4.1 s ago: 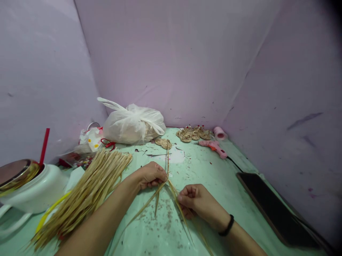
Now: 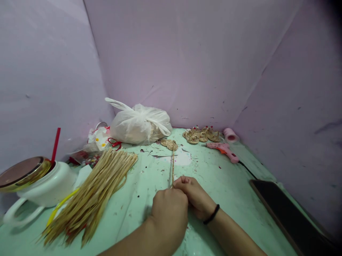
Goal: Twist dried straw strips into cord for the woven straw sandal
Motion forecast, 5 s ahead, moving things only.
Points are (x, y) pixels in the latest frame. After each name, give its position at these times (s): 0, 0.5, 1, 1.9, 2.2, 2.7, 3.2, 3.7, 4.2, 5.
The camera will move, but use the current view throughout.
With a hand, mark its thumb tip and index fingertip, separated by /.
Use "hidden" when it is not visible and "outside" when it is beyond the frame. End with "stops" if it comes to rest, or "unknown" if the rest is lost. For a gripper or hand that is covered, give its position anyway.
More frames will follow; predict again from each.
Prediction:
left hand: (186, 208)/(187, 208) (176, 189)/(176, 192) (172, 189)/(171, 191) (170, 190)/(170, 191) (169, 190)/(170, 191) (166, 190)/(167, 193) (174, 196)/(174, 199) (171, 192)/(170, 193) (172, 192)/(170, 194) (167, 193)/(167, 197)
right hand: (175, 188)/(176, 189) (173, 188)/(175, 188) (179, 192)/(179, 197) (173, 188)/(177, 192) (174, 191)/(177, 191) (173, 189)/(176, 193) (175, 190)/(176, 190) (175, 192)/(177, 192) (177, 198)/(176, 205) (174, 194)/(177, 197)

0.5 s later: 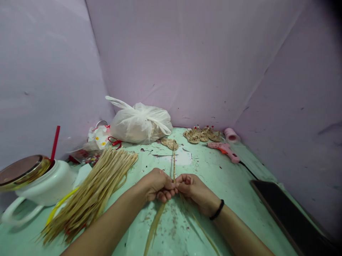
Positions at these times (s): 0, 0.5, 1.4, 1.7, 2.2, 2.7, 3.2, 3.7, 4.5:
left hand: (177, 189)/(176, 192) (173, 189)/(172, 191) (171, 190)/(171, 191) (170, 190)/(170, 191) (167, 190)/(168, 193) (175, 196)/(174, 199) (172, 192)/(170, 193) (172, 192)/(170, 194) (167, 193)/(168, 197)
right hand: (173, 188)/(176, 187) (180, 192)/(180, 197) (173, 188)/(178, 192) (175, 191)/(177, 191) (174, 189)/(177, 193) (175, 190)/(177, 190) (176, 192)/(177, 192) (178, 198)/(177, 205) (175, 194)/(178, 197)

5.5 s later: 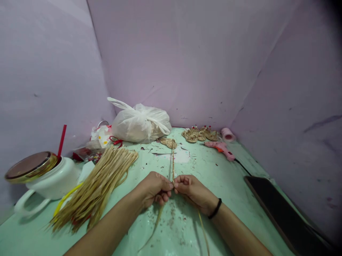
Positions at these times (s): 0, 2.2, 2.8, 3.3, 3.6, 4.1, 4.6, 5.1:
dried straw strip: hidden (122, 168) (200, 210) (197, 201) (193, 207) (176, 187) hidden hidden
right hand: (173, 187)/(177, 188) (129, 167)/(129, 171) (207, 205)/(208, 206) (179, 181)/(178, 183) (178, 191)/(178, 194) (174, 192)/(174, 190) (174, 190)/(176, 197) (174, 189)/(174, 192)

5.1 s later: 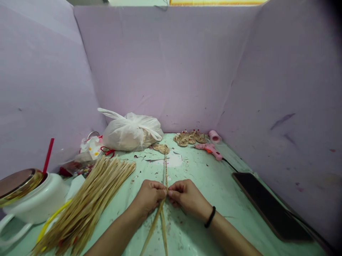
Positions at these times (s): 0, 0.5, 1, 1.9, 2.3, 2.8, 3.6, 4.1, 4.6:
left hand: (168, 193)/(167, 196) (162, 196)/(164, 199) (164, 203)/(164, 210) (164, 196)/(165, 197) (164, 195)/(165, 196) (168, 195)/(167, 200) (163, 197)/(165, 198) (160, 196)/(160, 202) (166, 194)/(166, 201)

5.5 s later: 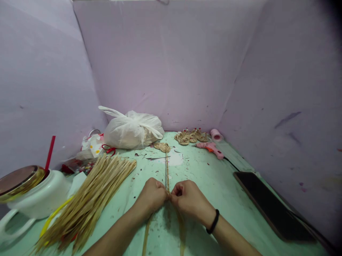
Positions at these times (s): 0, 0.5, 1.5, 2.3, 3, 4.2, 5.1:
dried straw strip: hidden hidden hidden hidden hidden (108, 191) (138, 228)
left hand: (164, 198)/(165, 201) (166, 195)/(165, 196) (168, 210)/(169, 214) (167, 200)/(163, 202) (167, 198)/(166, 199) (129, 170)/(130, 172) (163, 199)/(160, 201)
right hand: (173, 198)/(172, 203) (171, 186)/(176, 195) (169, 196)/(171, 196) (174, 200)/(174, 203) (168, 191)/(171, 194) (163, 198)/(169, 201) (166, 198)/(169, 200)

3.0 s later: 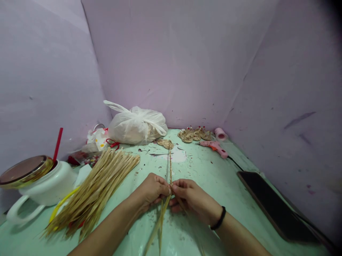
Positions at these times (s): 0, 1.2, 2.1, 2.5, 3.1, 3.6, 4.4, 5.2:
dried straw strip: hidden (113, 183) (142, 219) (143, 219) (156, 224) (172, 225) (186, 227) (180, 228)
left hand: (170, 192)/(170, 194) (132, 164)/(133, 166) (167, 193)/(163, 195) (167, 192)/(163, 195) (169, 195)/(165, 200) (172, 195)/(169, 200) (175, 196)/(165, 194) (171, 196)/(168, 198)
right hand: (172, 186)/(174, 189) (167, 192)/(172, 196) (170, 192)/(172, 195) (170, 192)/(172, 195) (170, 193)/(173, 195) (169, 193)/(172, 196) (172, 192)/(178, 196) (175, 195)/(176, 200)

